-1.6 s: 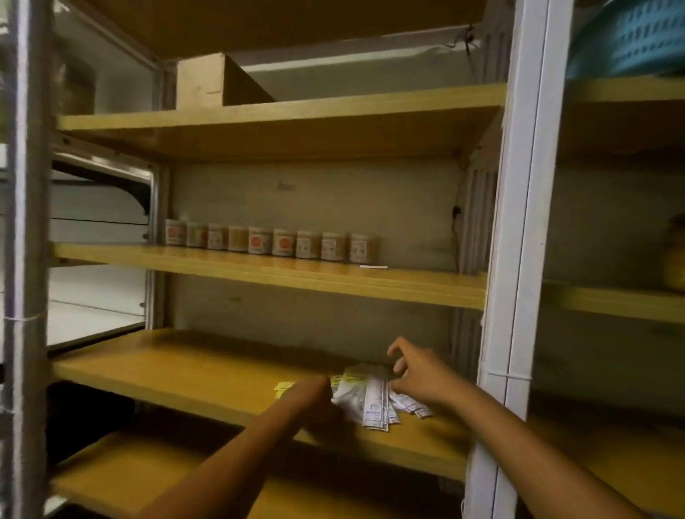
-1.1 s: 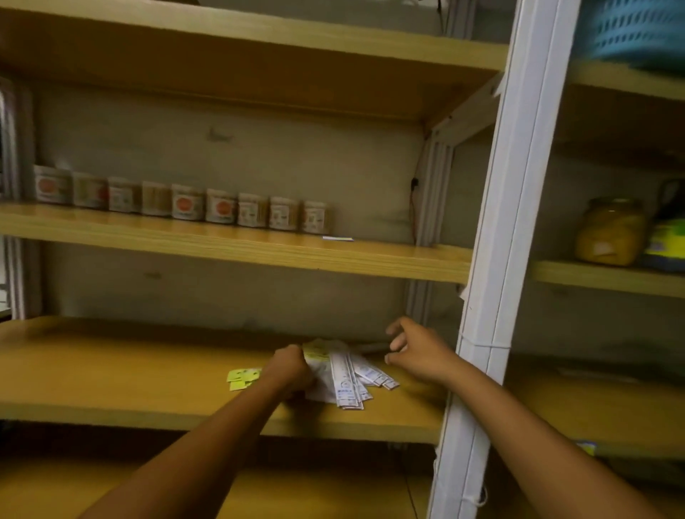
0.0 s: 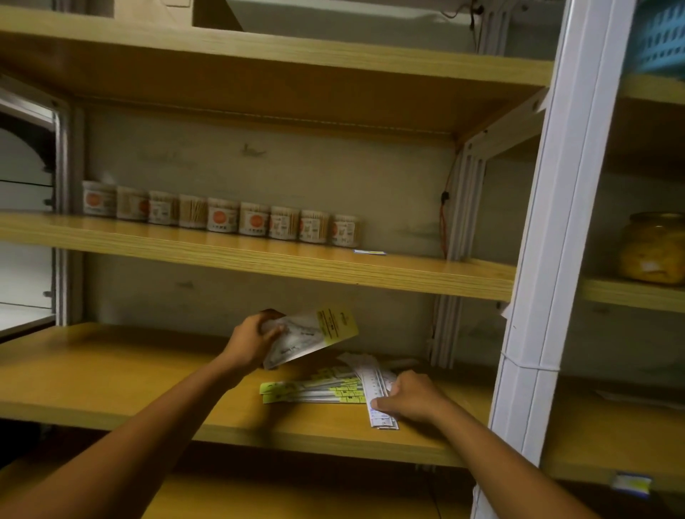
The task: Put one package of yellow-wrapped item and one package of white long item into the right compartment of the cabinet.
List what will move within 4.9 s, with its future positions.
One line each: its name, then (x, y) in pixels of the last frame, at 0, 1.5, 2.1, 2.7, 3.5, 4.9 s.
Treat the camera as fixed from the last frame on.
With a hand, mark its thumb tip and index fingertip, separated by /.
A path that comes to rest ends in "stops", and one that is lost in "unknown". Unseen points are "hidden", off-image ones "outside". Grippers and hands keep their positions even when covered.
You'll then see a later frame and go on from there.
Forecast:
yellow-topped clear stationery packet: (310, 336) (287, 349) (379, 365) outside outside outside
white packaged ruler: (375, 391) (376, 371) (489, 419) outside outside outside
left hand: (284, 324)/(285, 316) (261, 347)/(261, 332) (340, 374)/(336, 353) outside outside (676, 334)/(662, 317)
right hand: (370, 400)/(393, 406) (378, 369)/(374, 375) (500, 422)/(489, 414) outside outside outside

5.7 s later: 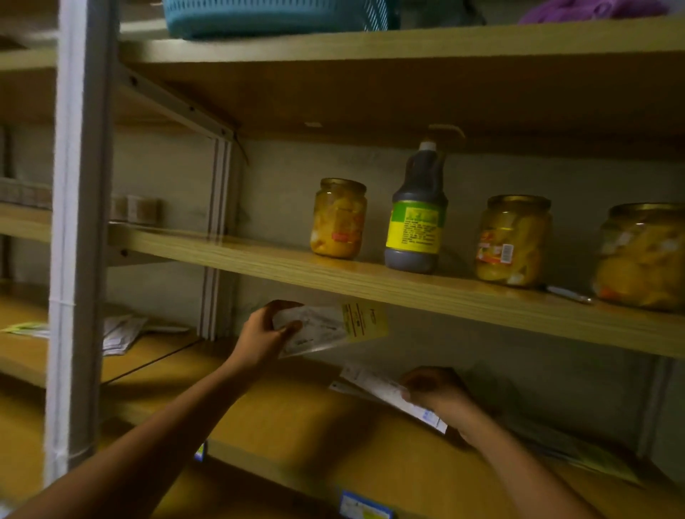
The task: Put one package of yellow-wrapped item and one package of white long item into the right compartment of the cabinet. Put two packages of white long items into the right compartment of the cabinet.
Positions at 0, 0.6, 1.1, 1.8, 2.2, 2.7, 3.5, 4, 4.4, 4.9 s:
yellow-topped clear stationery packet: (332, 326) (310, 319) (380, 341) (580, 422) (572, 440) (572, 444) (617, 495) hidden hidden hidden
white packaged ruler: (394, 397) (371, 393) (369, 393) (369, 393) (369, 393) (369, 393) (369, 393) (369, 393) (369, 393) hidden
left hand: (300, 322)/(300, 307) (285, 317)/(285, 304) (342, 334)/(345, 324) (531, 388)/(527, 390) (523, 414)/(521, 404) (521, 407)/(510, 395) (235, 477)/(247, 433) outside outside outside
right hand: (401, 392)/(399, 382) (382, 387)/(372, 388) (445, 403)/(437, 384) (677, 510)/(656, 469) (662, 492)/(647, 443) (652, 495)/(638, 456) (398, 498)/(384, 449) (87, 496)/(103, 435) outside (2, 342)/(19, 318)

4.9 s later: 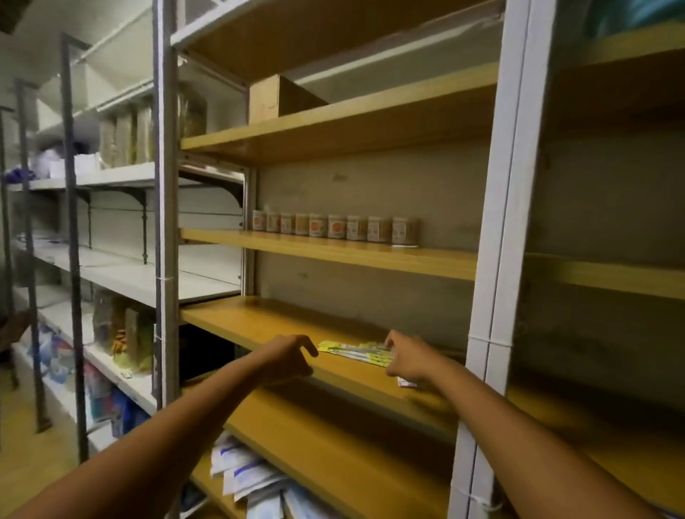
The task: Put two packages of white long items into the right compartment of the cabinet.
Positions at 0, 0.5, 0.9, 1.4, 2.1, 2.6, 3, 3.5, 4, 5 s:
white packaged ruler: hidden (373, 345) (360, 334) (372, 300) (360, 295) (349, 290) (346, 302) (353, 343) outside outside
white packaged ruler: hidden hidden hidden (409, 367) (409, 362) (357, 322) (334, 329) (332, 362) (520, 459) outside
left hand: (310, 368)/(318, 352) (336, 328)/(344, 322) (346, 332)/(358, 329) (384, 336)/(388, 329) (394, 340)/(391, 334) (349, 312)/(351, 310) (322, 326)/(327, 320) (322, 346)/(325, 340) (461, 417)/(465, 397) outside
right hand: (385, 371)/(383, 346) (394, 369)/(409, 362) (402, 370)/(417, 367) (433, 331)/(446, 326) (432, 333)/(437, 331) (416, 327)/(421, 317) (410, 337)/(416, 324) (480, 384)/(485, 364) outside outside

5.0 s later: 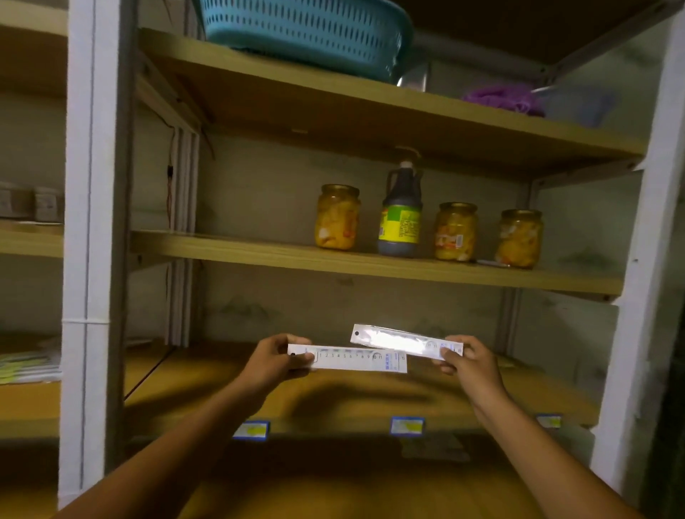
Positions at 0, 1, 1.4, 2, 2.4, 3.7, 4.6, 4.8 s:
white packaged ruler: (408, 342) (375, 344) (377, 349) (398, 345) (398, 345) (398, 345) hidden hidden
white packaged ruler: (348, 358) (339, 318) (342, 334) (394, 333) (462, 332) (383, 330) (370, 350) (380, 354)
left hand: (310, 357)/(310, 348) (298, 325)/(292, 317) (295, 344)/(289, 338) (356, 336)/(347, 331) (428, 334)/(421, 327) (347, 336)/(344, 329) (334, 345)/(333, 347) (332, 342)/(329, 343)
right hand: (444, 352)/(445, 343) (386, 344)/(385, 344) (387, 346)/(391, 356) (455, 365)/(448, 349) (529, 368)/(518, 351) (444, 342)/(434, 329) (443, 355)/(441, 341) (442, 352)/(442, 346)

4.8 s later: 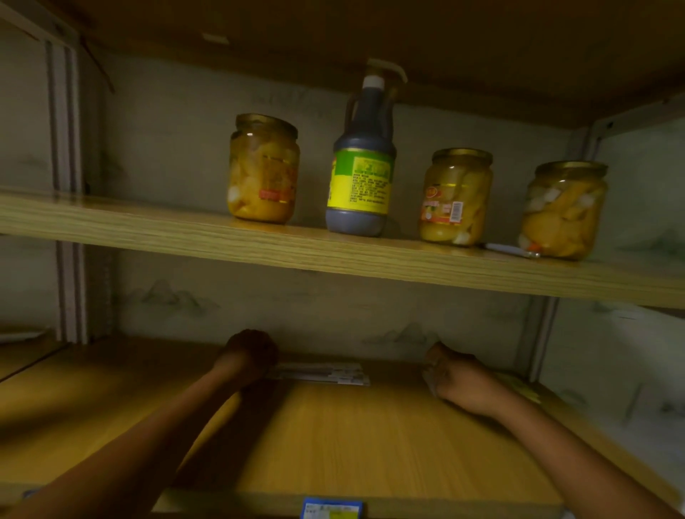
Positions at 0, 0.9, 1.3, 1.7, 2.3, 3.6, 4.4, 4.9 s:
left hand: (273, 350)/(273, 349) outside unknown
right hand: (426, 376)/(428, 366) outside/(196, 456) outside outside outside outside outside outside

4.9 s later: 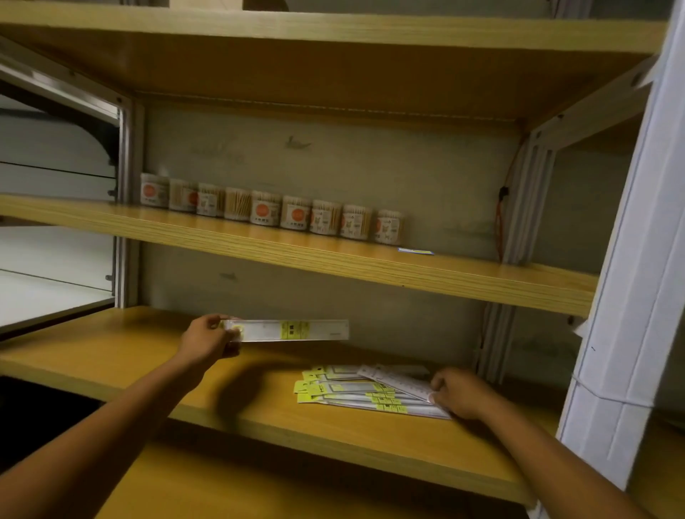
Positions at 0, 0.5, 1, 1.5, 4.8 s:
long ruler packet with yellow label: (286, 331) (323, 324) (373, 333) outside outside
white packaged ruler: (401, 384) (398, 379) (434, 417) hidden outside
left hand: (236, 332)/(236, 324) (274, 326)/(276, 318) (317, 345)/(320, 328) outside/(631, 493) outside
right hand: (428, 395)/(430, 393) (426, 389)/(423, 385) (465, 417)/(458, 398) outside outside

